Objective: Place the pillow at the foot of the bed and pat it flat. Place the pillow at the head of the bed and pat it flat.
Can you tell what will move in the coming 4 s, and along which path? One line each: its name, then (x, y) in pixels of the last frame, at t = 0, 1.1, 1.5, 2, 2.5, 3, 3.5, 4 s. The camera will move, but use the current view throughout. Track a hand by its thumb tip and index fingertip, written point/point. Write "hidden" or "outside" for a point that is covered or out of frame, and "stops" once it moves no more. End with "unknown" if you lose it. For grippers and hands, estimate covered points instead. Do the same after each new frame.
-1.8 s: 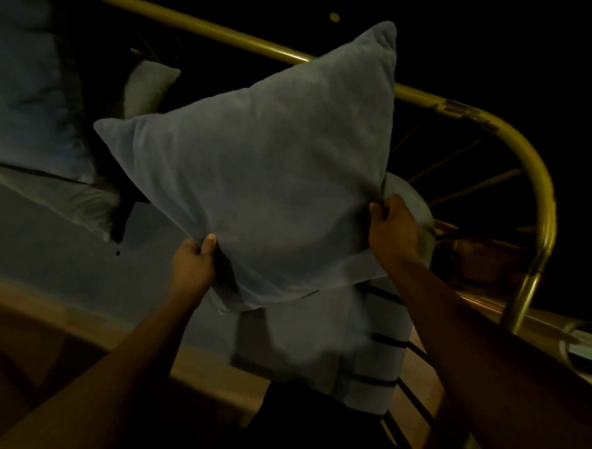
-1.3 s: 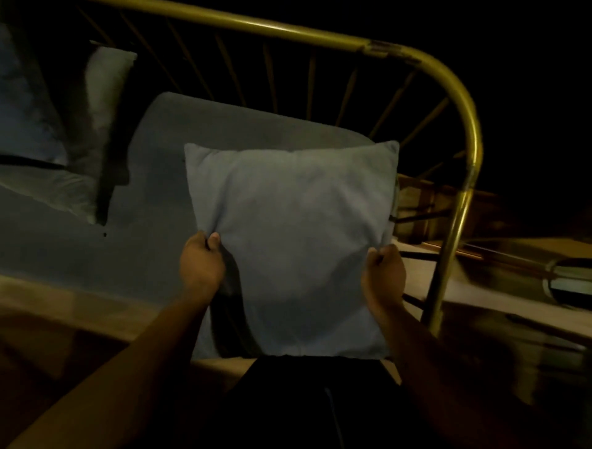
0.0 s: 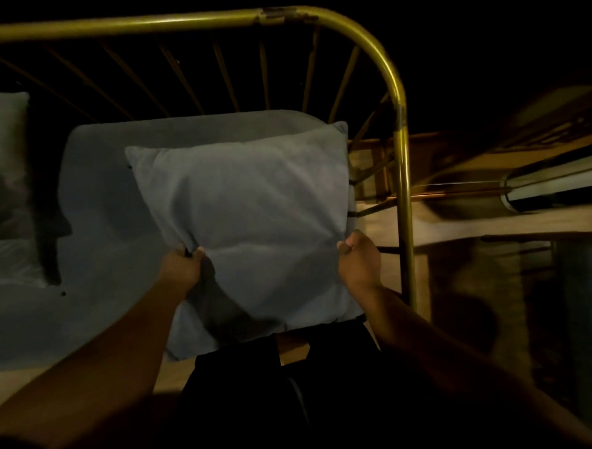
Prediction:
blue-gray velvet pillow: (259, 236) (288, 223) stops
blue-gray velvet pillow: outside outside outside outside outside outside outside (242, 9)
left hand: (201, 249)/(192, 257) (18, 224)/(17, 206) outside outside outside outside unknown
right hand: (342, 241)/(343, 247) (65, 193)/(84, 177) outside outside outside unknown

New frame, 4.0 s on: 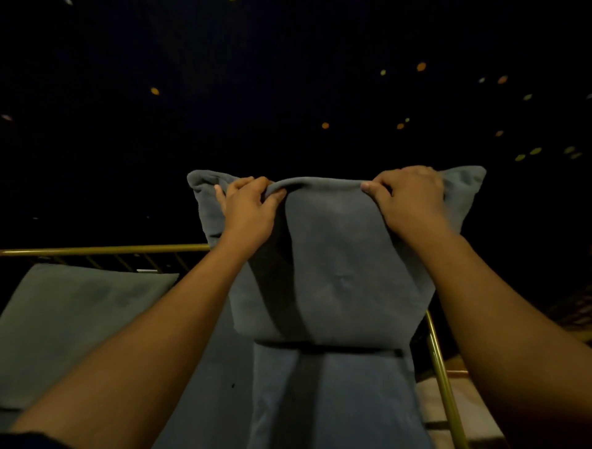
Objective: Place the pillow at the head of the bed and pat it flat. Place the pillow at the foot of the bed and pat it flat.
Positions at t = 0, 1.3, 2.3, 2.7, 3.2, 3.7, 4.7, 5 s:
blue-gray velvet pillow: (333, 259) (323, 264) (247, 297) stops
gray-green pillow: (74, 329) (74, 329) (74, 329) (74, 329) (75, 329) (69, 327) (81, 404) (72, 403)
left hand: (277, 185)/(277, 195) (297, 246)/(288, 220) outside/(7, 340) (8, 339)/(13, 332) (30, 327)/(6, 310) (0, 322)/outside (36, 374)/(21, 373) (14, 378)/(8, 383)
right hand: (365, 177)/(371, 188) (360, 242)/(370, 214) (45, 347)/(51, 344) (63, 333)/(79, 328) (89, 330)/(130, 321) (108, 343)/(97, 339) (104, 368)/(153, 358) (97, 366)/(146, 363)

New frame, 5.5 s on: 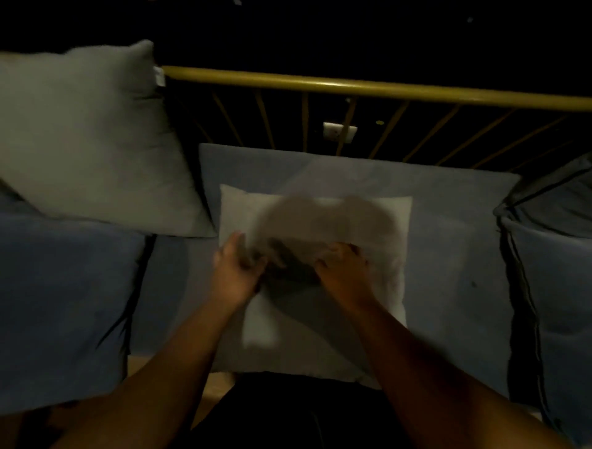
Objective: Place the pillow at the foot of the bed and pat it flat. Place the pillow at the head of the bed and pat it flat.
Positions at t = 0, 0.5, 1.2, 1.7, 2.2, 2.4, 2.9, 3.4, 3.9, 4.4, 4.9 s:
gray-green pillow: (97, 144) (97, 144) (117, 148) (104, 110) (179, 8) outside (318, 71) (327, 141) (322, 147) stops
blue velvet pillow: (60, 305) (60, 305) (60, 305) (60, 305) (60, 305) (60, 305) (60, 305) (60, 305) (60, 305) (60, 305) outside
left hand: (265, 257)/(241, 237) (75, 172)/(66, 161) outside outside outside unknown
right hand: (314, 260)/(324, 249) (84, 147)/(97, 113) (31, 92)/(48, 78) outside outside unknown

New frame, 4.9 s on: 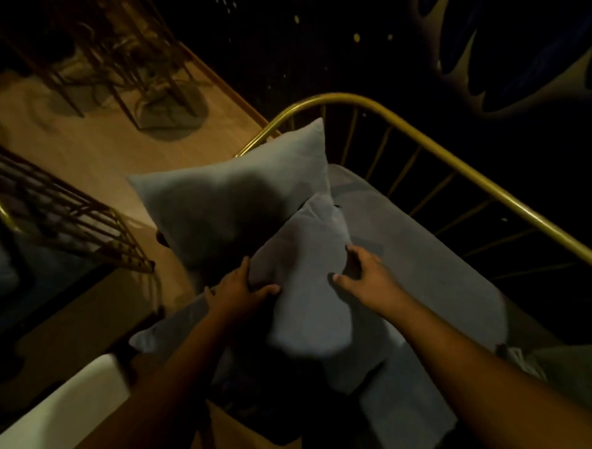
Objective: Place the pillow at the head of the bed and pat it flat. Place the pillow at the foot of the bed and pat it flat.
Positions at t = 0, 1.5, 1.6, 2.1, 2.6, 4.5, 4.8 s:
blue velvet pillow: (291, 310) outside outside outside outside stops
light gray-blue pillow: (236, 204) (236, 204) (236, 204) (236, 204) (236, 204) (309, 222) (306, 238)
left hand: (278, 284)/(249, 257) outside outside outside outside (288, 145)/(252, 123) (311, 186)/(295, 166)
right hand: (329, 275)/(346, 244) outside unknown

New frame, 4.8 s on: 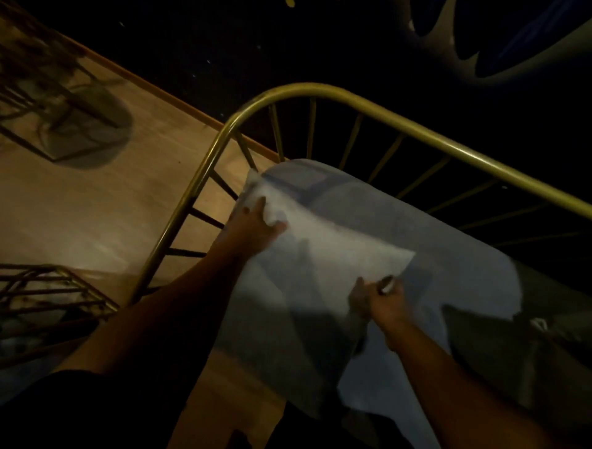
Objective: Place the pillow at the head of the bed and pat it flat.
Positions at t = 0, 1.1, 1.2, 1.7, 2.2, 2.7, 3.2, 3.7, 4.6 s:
blue velvet pillow: outside outside outside outside outside outside (506, 147) (405, 74) (374, 131)
light gray-blue pillow: (301, 287) (282, 293) stops
left hand: (288, 222)/(260, 194) (569, 365)/(555, 341) outside outside outside unknown
right hand: (363, 279)/(385, 279) outside outside outside outside unknown

